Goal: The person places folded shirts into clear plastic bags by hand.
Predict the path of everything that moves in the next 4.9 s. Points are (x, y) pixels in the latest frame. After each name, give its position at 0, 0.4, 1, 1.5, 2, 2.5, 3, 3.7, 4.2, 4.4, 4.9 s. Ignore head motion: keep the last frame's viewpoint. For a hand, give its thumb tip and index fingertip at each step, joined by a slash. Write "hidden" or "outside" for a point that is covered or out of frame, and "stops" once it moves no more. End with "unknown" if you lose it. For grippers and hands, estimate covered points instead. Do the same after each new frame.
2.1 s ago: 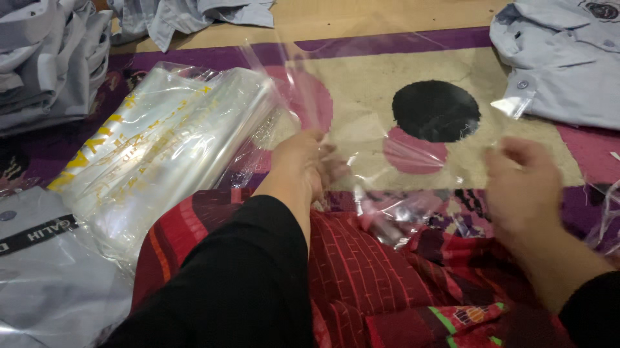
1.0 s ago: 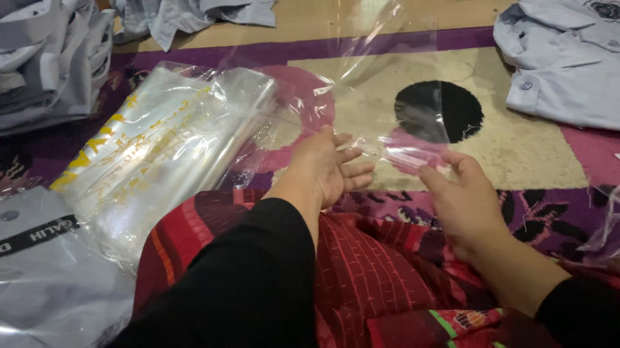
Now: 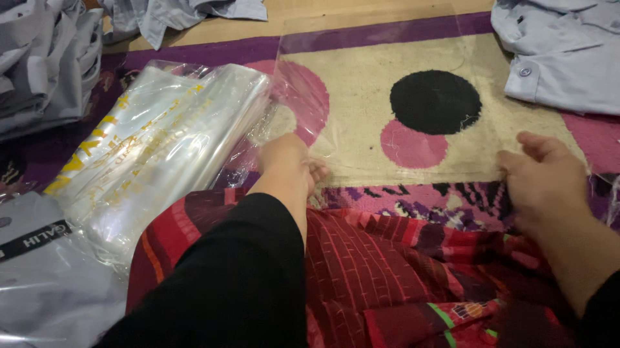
clear plastic bag: (378, 97) (394, 78) (394, 78) (394, 78) (394, 78) (394, 78) (394, 78) (394, 78) (394, 78) (394, 78) (374, 86)
folded light blue shirt with WINDI name tag: (573, 53) (573, 53) (573, 53) (588, 74) (599, 66) (522, 152) (502, 167) (514, 163) (557, 169) (560, 174) (577, 160)
left hand: (298, 151)/(299, 152) (330, 126)/(268, 84) (547, 128)/(548, 129) (600, 112)/(590, 128) outside (454, 147)/(455, 135) (394, 112)/(387, 132) (447, 112)/(442, 107) (584, 171)/(568, 163) (559, 177)/(566, 179) (437, 137)/(389, 114)
right hand: (502, 154)/(516, 138) (556, 149)/(559, 148) outside outside outside outside outside (611, 132)/(617, 133) (574, 106)/(563, 116) (568, 151)/(582, 148) (606, 119)/(601, 115)

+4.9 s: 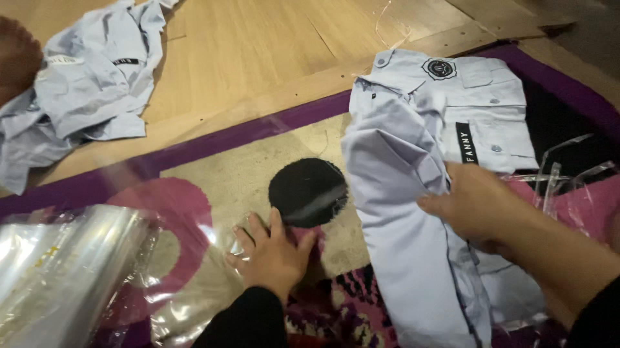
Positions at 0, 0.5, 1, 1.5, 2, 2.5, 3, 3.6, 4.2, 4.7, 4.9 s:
clear plastic bag: (232, 208) (216, 203) (210, 198) (211, 197) (218, 201) (240, 199) (275, 193) (274, 183) (288, 163) (280, 172) (306, 171)
folded light blue shirt with WINDI name tag: (426, 222) (435, 199) (425, 215) (421, 236) (402, 246) (404, 251) (415, 245) (409, 240) (380, 247) (384, 248) (386, 244)
left hand: (314, 227)/(272, 208) (326, 246)/(308, 213) (270, 215)/(277, 203) (273, 222)/(281, 217) (285, 191)/(291, 164) (336, 185)/(351, 152) (388, 203)/(416, 179) (368, 205)/(387, 163) (348, 198)/(281, 201) (360, 174)/(293, 138) (302, 183)/(249, 153)
right hand: (420, 202)/(421, 192) (435, 189)/(445, 179) (427, 206)/(427, 192) (424, 227)/(423, 211) (408, 239)/(399, 228) (409, 239)/(399, 221) (420, 222)/(427, 218) (409, 210)/(409, 191) (374, 225)/(371, 180) (369, 237)/(374, 215) (361, 241)/(369, 212)

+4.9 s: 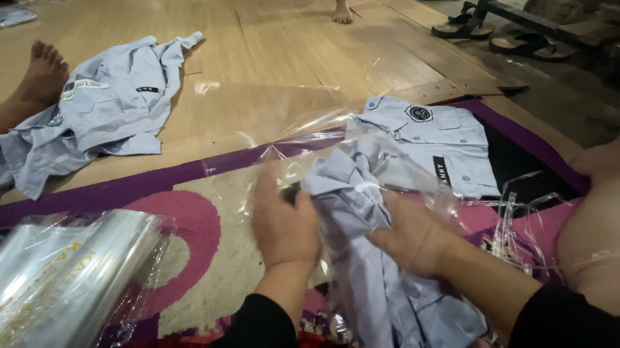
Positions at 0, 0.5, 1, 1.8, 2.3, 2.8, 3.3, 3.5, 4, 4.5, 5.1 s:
clear plastic bag: (320, 179) (348, 172) (372, 186) (375, 198) (317, 232) (309, 231) (315, 235) (314, 235) (324, 231) (317, 229) (325, 228)
folded light blue shirt with WINDI name tag: (378, 251) (372, 250) (380, 250) (374, 246) (344, 263) (330, 242) (345, 255) (342, 258) (348, 254) (341, 248) (333, 238)
left hand: (314, 191)/(272, 166) (269, 185)/(216, 199) (271, 199)/(320, 191) (341, 255)/(353, 251) (249, 227)/(304, 231) (245, 256)/(237, 229) (239, 240)/(253, 239) (239, 241)/(250, 245) (246, 242)/(250, 261) (244, 242)/(251, 265) (222, 252)/(241, 266)
right hand: (358, 245)/(364, 224) (363, 233)/(365, 212) (370, 228)/(380, 204) (365, 214)/(366, 197) (363, 260)/(356, 196) (358, 224)/(345, 186) (302, 261)/(309, 254) (296, 291)/(288, 278) (299, 314)/(292, 270) (301, 293)/(310, 246) (355, 334)/(326, 291)

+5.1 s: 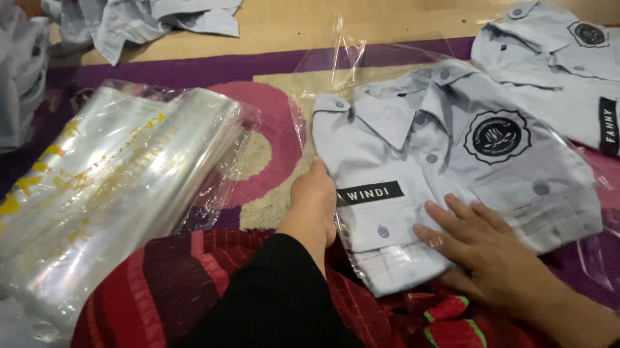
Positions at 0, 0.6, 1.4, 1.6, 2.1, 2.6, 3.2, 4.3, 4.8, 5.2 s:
clear plastic bag: (441, 159) (403, 154) (408, 147) (411, 142) (409, 146) (411, 143) (418, 159) (476, 47) (433, 136) (433, 142)
folded light blue shirt with WINDI name tag: (446, 174) (401, 172) (406, 139) (407, 135) (392, 128) (390, 129) (402, 138) (449, 38) (421, 125) (423, 126)
left hand: (312, 161)/(324, 182) (310, 172)/(308, 184) (341, 173)/(301, 178) (346, 175)/(302, 174) (338, 179)/(292, 178) (349, 165)/(343, 182) (369, 189)/(360, 202) (350, 118)/(356, 130) (337, 208)/(327, 213) (319, 224)/(320, 231)
right hand: (436, 281)/(417, 230) (423, 188)/(451, 154) (409, 226)/(401, 172) (409, 213)/(403, 165) (434, 218)/(441, 173) (549, 209)/(522, 226) (471, 172)/(446, 170) (486, 156)/(400, 103) (436, 248)/(429, 228) (426, 208)/(415, 169)

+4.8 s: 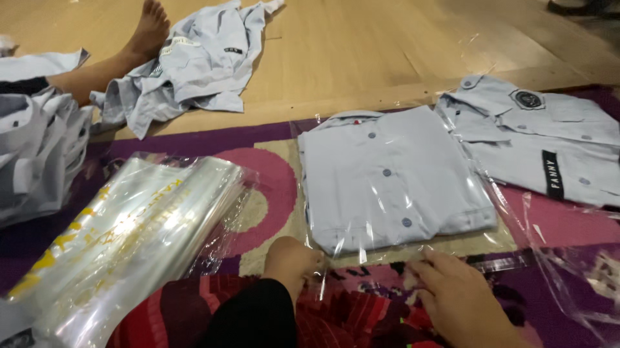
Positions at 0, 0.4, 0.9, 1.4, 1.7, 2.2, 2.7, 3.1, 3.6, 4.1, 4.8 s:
clear plastic bag: (402, 189) (404, 193) (397, 203) (399, 207) (395, 197) (383, 196) (374, 183) (374, 179) (371, 182) stops
folded light blue shirt with WINDI name tag: (392, 179) (394, 180) (389, 189) (391, 189) (389, 180) (372, 177) (369, 165) stops
left hand: (324, 254)/(316, 259) (310, 270)/(310, 276) (362, 281)/(352, 293) (340, 259)/(334, 258) (338, 255)/(334, 255) (292, 241)/(278, 246) (292, 222)/(295, 230) (294, 236)/(293, 242) (280, 248)/(276, 226) (282, 259)/(278, 240) (285, 256)/(281, 238)
right hand: (416, 290)/(408, 271) (404, 252)/(391, 217) (428, 245)/(426, 224) (420, 239)/(418, 250) (394, 243)/(393, 243) (514, 231)/(511, 250) (465, 213)/(476, 222) (478, 225)/(487, 217) (463, 231)/(463, 205) (314, 264)/(305, 247) (308, 277)/(298, 261)

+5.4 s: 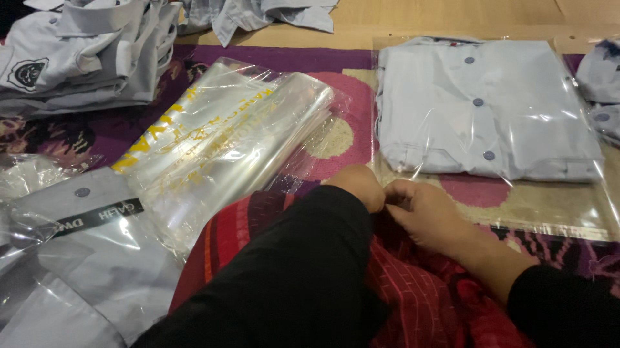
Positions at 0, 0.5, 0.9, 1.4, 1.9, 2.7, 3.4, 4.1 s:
left hand: (371, 191)/(365, 173) (376, 189)/(369, 170) (381, 194)/(375, 175) (378, 197)/(374, 178) (380, 197)/(377, 177) (381, 189)/(373, 180) (366, 188)/(359, 189) (361, 188)/(352, 185)
right hand: (386, 209)/(376, 197) (381, 219)/(374, 204) (388, 213)/(376, 200) (383, 208)/(379, 199) (379, 209)/(375, 203) (387, 210)/(372, 198) (401, 227)/(391, 220) (383, 207)/(375, 201)

